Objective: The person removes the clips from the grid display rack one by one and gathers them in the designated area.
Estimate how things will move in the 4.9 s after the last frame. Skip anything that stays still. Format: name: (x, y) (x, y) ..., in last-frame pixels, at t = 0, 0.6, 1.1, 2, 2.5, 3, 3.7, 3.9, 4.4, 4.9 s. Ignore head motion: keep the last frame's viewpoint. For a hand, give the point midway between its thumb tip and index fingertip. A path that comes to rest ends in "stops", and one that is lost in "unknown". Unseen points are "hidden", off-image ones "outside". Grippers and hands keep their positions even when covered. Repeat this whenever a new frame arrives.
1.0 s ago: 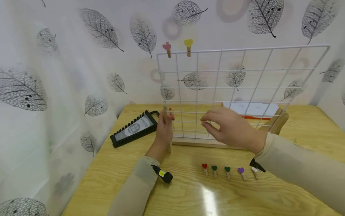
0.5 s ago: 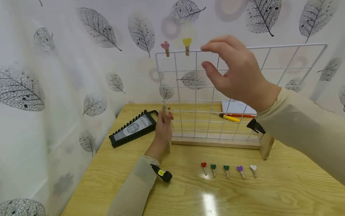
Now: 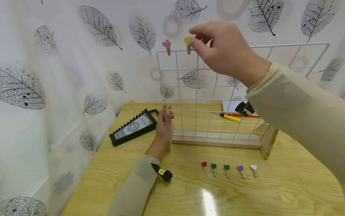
yellow heart clothespin: (189, 44) (188, 47) (189, 46) (212, 113) (216, 172) (218, 188) stops
right hand: (190, 37) (187, 45) (189, 44) (213, 112) (216, 170) (216, 187) (213, 171) (209, 147) (198, 81) (168, 43)

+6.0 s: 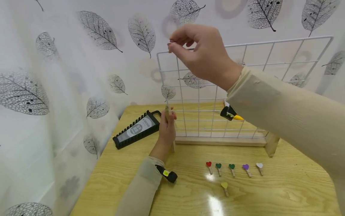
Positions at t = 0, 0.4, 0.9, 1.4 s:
pink heart clothespin: (170, 46) (193, 71) (224, 136) (239, 186)
right hand: (170, 45) (192, 72) (223, 136) (238, 185)

